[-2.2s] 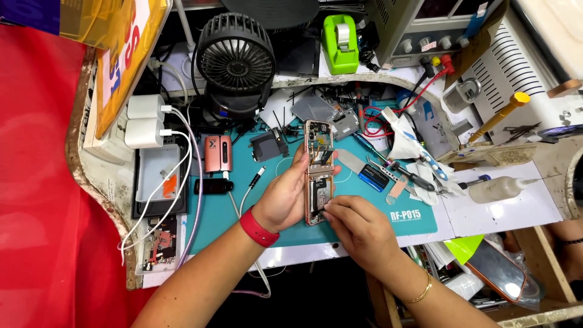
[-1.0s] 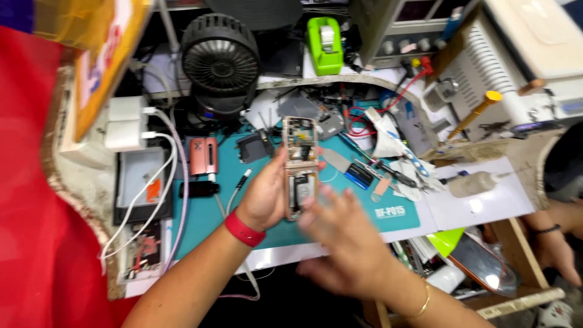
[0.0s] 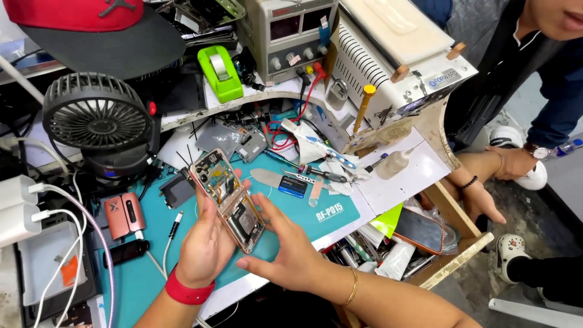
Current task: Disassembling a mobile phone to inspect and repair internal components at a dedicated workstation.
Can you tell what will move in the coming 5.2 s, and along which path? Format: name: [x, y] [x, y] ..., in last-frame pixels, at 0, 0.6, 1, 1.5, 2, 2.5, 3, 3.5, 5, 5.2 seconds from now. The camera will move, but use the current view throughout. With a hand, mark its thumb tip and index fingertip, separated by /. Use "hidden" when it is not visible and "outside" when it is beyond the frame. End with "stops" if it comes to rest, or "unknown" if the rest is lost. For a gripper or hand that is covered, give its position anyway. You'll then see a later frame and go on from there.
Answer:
opened foldable phone: [230, 200] [244, 185] [237, 182] [239, 183] [243, 186] [242, 187] [239, 190] [219, 206] [189, 220] [188, 220]
left hand: [208, 201]/[206, 167] [240, 202]/[230, 169] [228, 195]/[218, 168] [229, 194]/[214, 162] [239, 202]/[218, 160] [242, 203]/[219, 160] [242, 199]/[219, 159] [195, 188]/[218, 170] [153, 197]/[224, 175] [153, 197]/[224, 175]
right hand: [240, 264]/[260, 195] [257, 234]/[278, 180] [267, 223]/[277, 178] [273, 209]/[272, 187] [268, 209]/[270, 195] [266, 212]/[268, 198] [263, 218]/[264, 203] [289, 231]/[252, 190] [219, 320]/[196, 258] [218, 318]/[195, 258]

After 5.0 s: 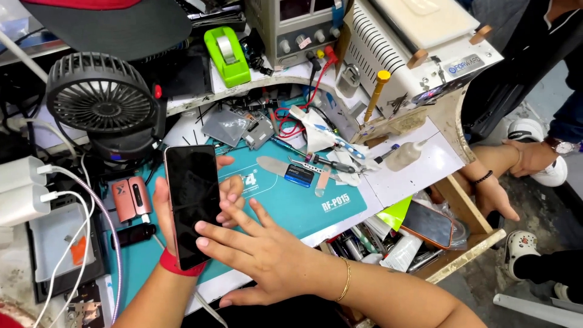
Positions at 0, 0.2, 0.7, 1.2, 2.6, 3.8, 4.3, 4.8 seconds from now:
opened foldable phone: [194, 205] [194, 205] [207, 209] [189, 206] [196, 203] [188, 198] stops
left hand: [158, 181]/[230, 161] [158, 181]/[230, 161] [184, 184]/[238, 171] [159, 182]/[212, 163] [163, 177]/[217, 160] [158, 173]/[212, 160] [160, 173]/[217, 161] [163, 169]/[215, 162]
right hand: [223, 305]/[201, 243] [222, 302]/[200, 243] [246, 216]/[238, 169] [219, 320]/[202, 248] [262, 225]/[294, 166] [254, 246]/[259, 189] [261, 235]/[262, 181] [304, 320]/[286, 306]

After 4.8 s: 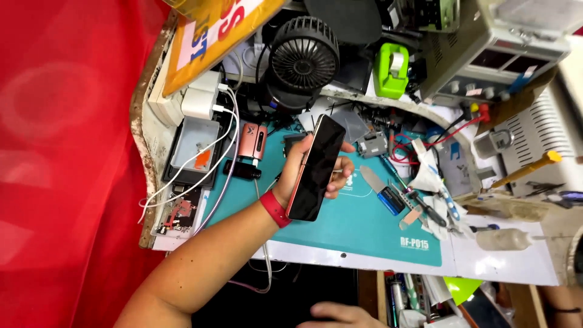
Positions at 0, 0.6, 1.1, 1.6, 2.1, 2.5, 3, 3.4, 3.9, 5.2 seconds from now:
opened foldable phone: [315, 169] [317, 169] [323, 169] [333, 171] [327, 175] [340, 178] [361, 175] [367, 207] [346, 212] [335, 211]
left hand: [312, 136]/[352, 153] [309, 137]/[353, 152] [313, 137]/[357, 152] [319, 138]/[364, 151] [317, 141]/[357, 152] [332, 155]/[335, 156] [344, 161]/[342, 140] [354, 175]/[348, 137] [346, 237]/[359, 200] [336, 161]/[350, 146]
right hand: outside/[327, 307] [351, 280]/[387, 210] [346, 276]/[363, 214] [514, 251]/[562, 210] [526, 318]/[467, 215] [398, 233]/[388, 191] [391, 213]/[373, 195] [401, 208]/[381, 203] [415, 208]/[405, 202] [371, 212]/[367, 207]

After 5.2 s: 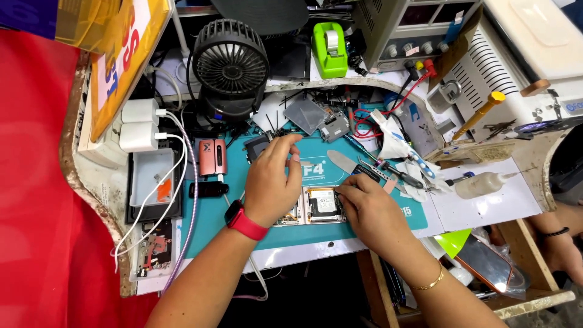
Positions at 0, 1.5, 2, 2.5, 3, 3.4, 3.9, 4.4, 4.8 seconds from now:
black precision screwdriver: [404, 177] [428, 168] [448, 174] [375, 189] [363, 194] stops
left hand: [291, 156]/[301, 138] [304, 166]/[312, 151] [309, 176]/[319, 157] [326, 210]/[331, 210] [323, 211]/[329, 209] [320, 201]/[325, 201] [308, 166]/[313, 157] [325, 199]/[326, 203] [327, 198]/[327, 201]
right hand: [342, 196]/[337, 192] [425, 173]/[429, 171] [444, 177]/[436, 171] [366, 196]/[383, 168] [352, 196]/[364, 180] stops

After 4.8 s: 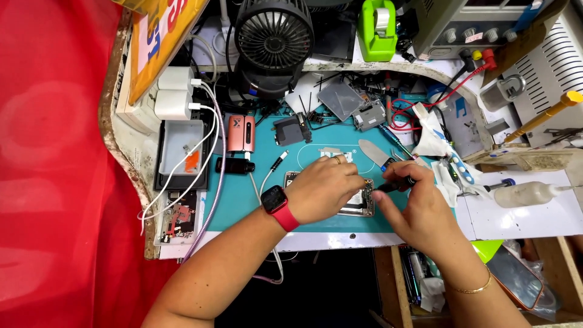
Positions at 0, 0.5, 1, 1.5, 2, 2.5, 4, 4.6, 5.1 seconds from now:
black precision screwdriver: [394, 186] [411, 175] [394, 176] [380, 171] [385, 172] [386, 173] [420, 160] [424, 168] [424, 168]
left hand: [356, 188]/[354, 191] [360, 184]/[359, 183] [351, 185]/[350, 186] [349, 182]/[349, 184] [298, 110]/[306, 122] [349, 168]/[351, 172] [313, 137]/[325, 132] [349, 184]/[356, 181] [352, 189]/[353, 184]
right hand: [383, 193]/[398, 175] [394, 184]/[420, 163] [383, 183]/[400, 163] [369, 178]/[382, 162] [378, 181]/[386, 163] [379, 181]/[390, 163] [430, 171]/[423, 147] [375, 187]/[369, 182] [372, 185]/[369, 183]

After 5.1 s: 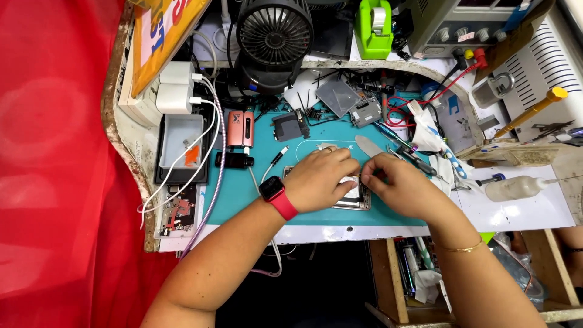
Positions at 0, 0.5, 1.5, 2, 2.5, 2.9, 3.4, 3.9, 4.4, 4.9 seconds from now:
small phone circuit board: [365, 189] [364, 183] [365, 188] [365, 182] [362, 179] [358, 172] [358, 173] [358, 174] [295, 117] [291, 116]
left hand: [350, 182]/[351, 177] [356, 185]/[346, 177] [354, 185]/[348, 175] [351, 180]/[358, 165] [355, 180]/[347, 187] [348, 177]/[349, 187] [348, 179]/[348, 189] [346, 175]/[346, 188] [280, 129]/[281, 130] [278, 126]/[280, 126]
right hand: [369, 179]/[366, 177] [368, 192]/[368, 191] [371, 191]/[361, 171] [375, 179]/[374, 173] [374, 167]/[368, 165] [361, 180]/[360, 174] [360, 181]/[360, 176] [359, 184]/[362, 183] [406, 161]/[407, 156] [399, 167]/[401, 156]

